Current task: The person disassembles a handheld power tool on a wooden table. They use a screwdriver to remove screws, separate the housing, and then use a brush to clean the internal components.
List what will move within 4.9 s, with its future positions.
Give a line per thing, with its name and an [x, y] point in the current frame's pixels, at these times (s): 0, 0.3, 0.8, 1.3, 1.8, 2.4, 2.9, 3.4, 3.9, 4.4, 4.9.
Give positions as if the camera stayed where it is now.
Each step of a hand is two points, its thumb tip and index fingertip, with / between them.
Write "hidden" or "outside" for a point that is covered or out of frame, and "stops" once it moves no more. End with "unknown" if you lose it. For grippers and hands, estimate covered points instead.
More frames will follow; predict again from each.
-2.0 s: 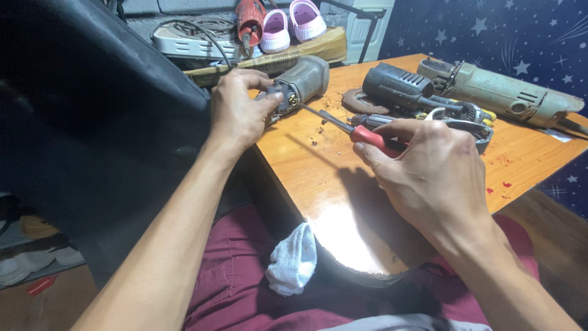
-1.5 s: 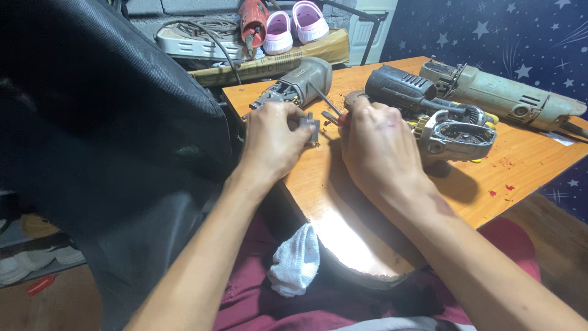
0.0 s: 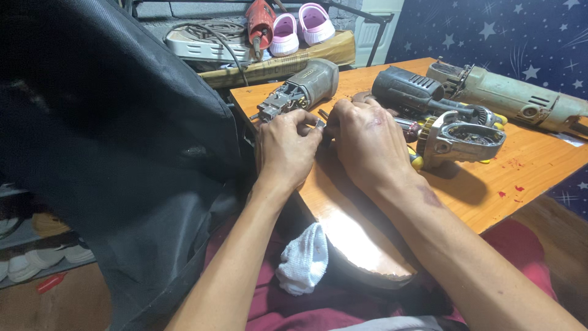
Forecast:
grey grinder motor housing: [304, 88] [304, 88] [304, 81] [293, 53] [306, 65] [296, 69] [293, 68] [294, 65] [285, 68] [295, 68] [289, 73]
small black switch block: [319, 128] [324, 134] [318, 139] [317, 147] stops
left hand: [321, 127]/[315, 120] [308, 109]/[309, 108] [299, 100]/[275, 105] [294, 53]/[315, 67] [281, 45]/[314, 72] [266, 44]/[306, 67] [263, 45]/[302, 71] [266, 48]/[303, 70] [253, 48]/[303, 67] [271, 52]/[306, 73] [275, 48]/[302, 58]
right hand: [338, 133]/[339, 126] [337, 131]/[336, 125] [321, 140]/[330, 132] [307, 111]/[321, 125] [289, 141]/[315, 151] [288, 143]/[304, 131] [283, 142]/[310, 137] [285, 138]/[307, 134] [285, 143]/[309, 131] [295, 124]/[323, 134] [321, 102]/[329, 125]

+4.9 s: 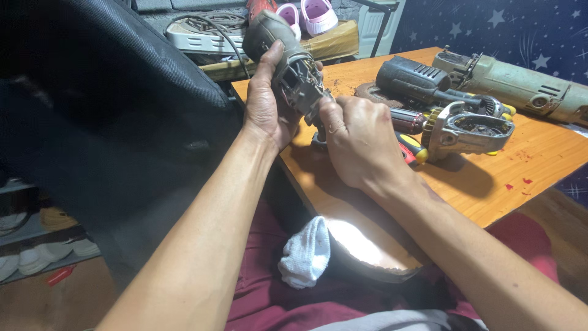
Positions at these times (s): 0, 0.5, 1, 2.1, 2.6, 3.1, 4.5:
grey grinder motor housing: [288, 66] [293, 69] [290, 66] [281, 62] [301, 56] [299, 51] [288, 64]
left hand: [274, 41]/[303, 51] [294, 40]/[318, 57] [281, 29]/[298, 36] [249, 22]/[278, 22] [291, 32]/[301, 37] [295, 24]/[306, 27] [288, 29]/[296, 44]
right hand: [322, 96]/[330, 120] [293, 116]/[328, 121] [301, 112]/[318, 130] [305, 99]/[326, 123] [307, 95]/[323, 137] [309, 104]/[320, 133] [323, 88]/[311, 83]

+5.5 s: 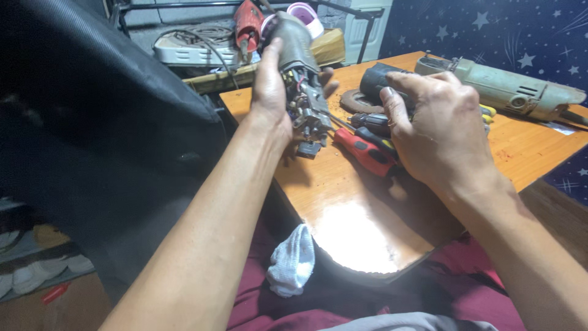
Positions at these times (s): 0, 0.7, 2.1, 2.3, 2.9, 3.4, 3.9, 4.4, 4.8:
grey grinder motor housing: [300, 75] [364, 84] [351, 83] [318, 89] [290, 86] [310, 82] [342, 82] [353, 89] [353, 90]
yellow paintbrush: [486, 114] hidden [509, 98] [535, 72] [342, 65] [351, 85] [385, 98] [396, 111] [397, 112]
metal gear head with armature: [379, 124] [379, 124] [379, 124] [379, 124] [379, 124] [379, 124] [448, 122] [454, 122] [461, 119]
left hand: [273, 38]/[310, 57] [370, 52]/[374, 65] [353, 51]/[363, 68] [312, 54]/[325, 65] [269, 56]/[296, 66] [296, 47]/[316, 57] [335, 47]/[356, 57] [354, 54]/[373, 67] [354, 55]/[370, 68]
right hand: [384, 93]/[390, 75] [540, 57]/[526, 55] [548, 91]/[549, 106] outside/[578, 87] [366, 62]/[358, 65] [384, 104]/[403, 70] [419, 139]/[464, 81] [430, 151]/[457, 106] [439, 141]/[464, 111]

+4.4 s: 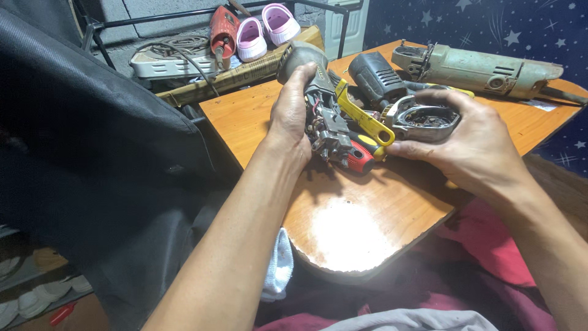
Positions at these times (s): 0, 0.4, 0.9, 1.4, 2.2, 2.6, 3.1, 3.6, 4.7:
grey grinder motor housing: [315, 96] [316, 96] [312, 95] [332, 87] [368, 90] [371, 88] [353, 82] [314, 79] [252, 105]
yellow paintbrush: [358, 114] [359, 114] [355, 112] [378, 106] [412, 107] [414, 104] [398, 98] [358, 95] [291, 113]
metal gear head with armature: [415, 120] [421, 116] [434, 106] [439, 100] [453, 95] [452, 91] [448, 91] [436, 89] [432, 101]
black vented plastic cover: [377, 78] [377, 78] [386, 73] [391, 69] [398, 68] stops
left hand: [310, 62]/[333, 72] [310, 63]/[331, 73] [305, 61]/[325, 75] [331, 54]/[341, 69] [369, 61]/[382, 71] [374, 58]/[393, 65] [354, 49]/[372, 63] [308, 45]/[322, 53] [240, 79]/[262, 86]
right hand: [393, 150]/[418, 103] [401, 140]/[423, 108] [416, 127]/[454, 95] [421, 120]/[453, 93] [431, 105]/[460, 90] [430, 99]/[457, 88] [424, 103]/[474, 70] [401, 80]/[423, 55] [333, 108]/[338, 102]

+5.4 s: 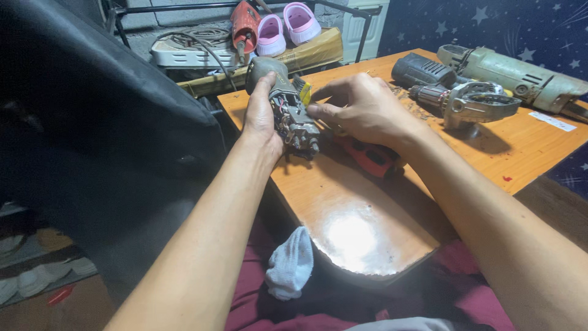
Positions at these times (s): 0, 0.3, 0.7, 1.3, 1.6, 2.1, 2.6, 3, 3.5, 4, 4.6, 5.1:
grey grinder motor housing: [281, 99] [281, 96] [268, 94] [272, 96] [271, 97] [259, 95] [267, 94] [263, 91] [264, 88] [262, 94] [251, 93] [256, 96]
red-handled screwdriver: [362, 152] [362, 152] [352, 145] [377, 125] [391, 121] [440, 135] stops
small black switch block: [301, 154] [301, 154] [301, 154] [301, 154] [301, 154] [307, 148] [362, 132] stops
yellow paintbrush: [308, 95] [319, 93] [347, 98] [373, 99] [388, 89] [302, 115] [345, 108] [346, 77] [352, 109] [354, 96] [330, 130] [369, 110]
black and yellow screwdriver: hidden hidden hidden hidden [399, 119] [452, 130] stops
left hand: [271, 72]/[294, 79] [265, 65]/[295, 72] [244, 69]/[271, 76] [250, 68]/[272, 76] [249, 69]/[272, 77] [229, 75]/[264, 77] [245, 69]/[271, 79] [238, 62]/[266, 70] [244, 57]/[271, 73] [243, 62]/[267, 77] [231, 65]/[258, 77] [236, 68]/[265, 78]
right hand: [319, 108]/[322, 103] [332, 101]/[332, 87] [337, 118]/[338, 103] [369, 129]/[375, 117] [375, 119]/[385, 99] [304, 162]/[304, 135] [349, 138]/[352, 127] [354, 93]/[351, 88] [373, 91]/[360, 93] [357, 82]/[357, 93] [341, 97]/[342, 115] [373, 80]/[372, 93]

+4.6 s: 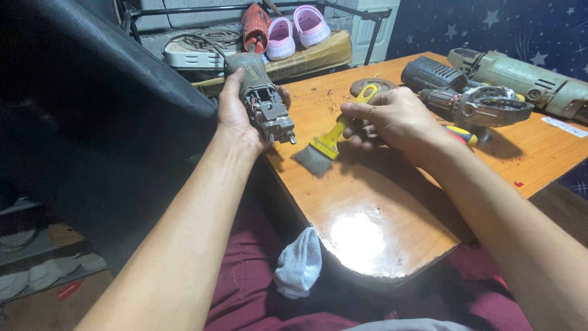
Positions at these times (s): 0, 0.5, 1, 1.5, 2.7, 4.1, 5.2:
grey grinder motor housing: [258, 94] [263, 97] [256, 92] [263, 86] [277, 77] [289, 81] [286, 65]
yellow paintbrush: [336, 131] [376, 112] [337, 102] [326, 103] [339, 76] [354, 74] [339, 79]
left hand: [239, 67]/[265, 79] [244, 69]/[273, 80] [234, 71]/[263, 74] [239, 61]/[270, 68] [267, 57]/[285, 68] [267, 63]/[303, 85] [273, 58]/[297, 81]
right hand: [348, 99]/[348, 117] [381, 82]/[380, 95] [349, 76]/[343, 96] [334, 84]/[330, 93] [352, 61]/[336, 72] [361, 58]/[352, 76] [353, 59]/[347, 78]

